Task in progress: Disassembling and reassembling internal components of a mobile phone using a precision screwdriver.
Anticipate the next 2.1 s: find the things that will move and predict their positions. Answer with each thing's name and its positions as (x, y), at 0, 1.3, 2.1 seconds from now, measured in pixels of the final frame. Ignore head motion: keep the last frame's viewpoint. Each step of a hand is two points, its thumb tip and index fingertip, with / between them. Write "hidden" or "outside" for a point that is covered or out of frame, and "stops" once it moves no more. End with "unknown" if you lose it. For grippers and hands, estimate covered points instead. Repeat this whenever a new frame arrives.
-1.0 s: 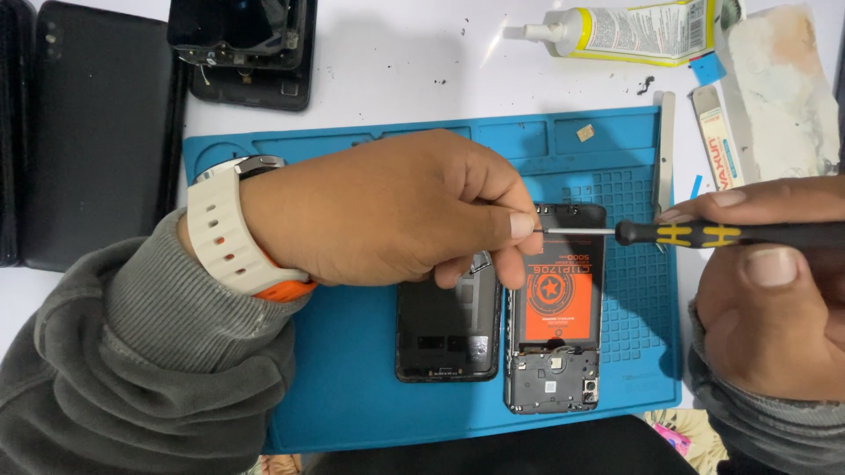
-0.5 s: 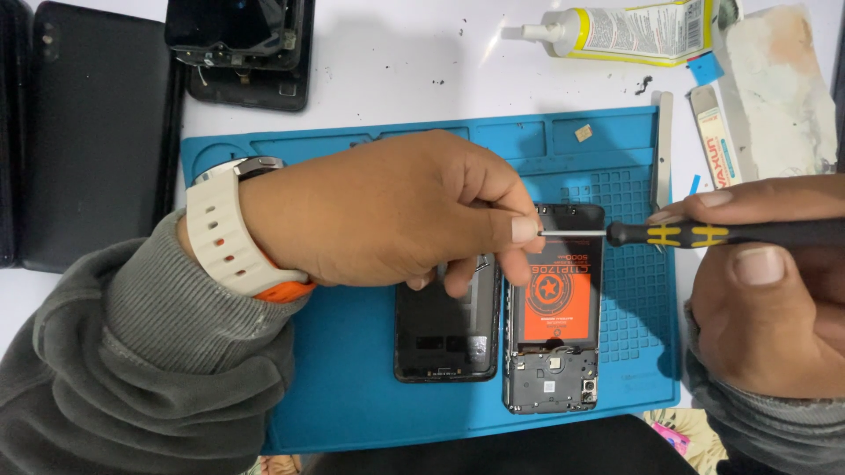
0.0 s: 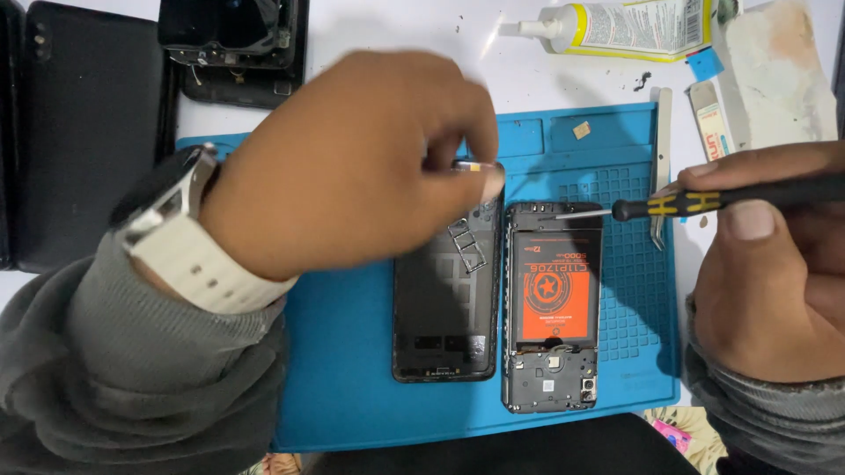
black and yellow precision screwdriver: (700, 202) (694, 193) (681, 221)
left hand: (491, 182)/(478, 173) (346, 122)/(314, 162) (407, 198)/(403, 202)
right hand: (738, 188)/(698, 179) (720, 187)/(785, 105) (680, 233)/(819, 180)

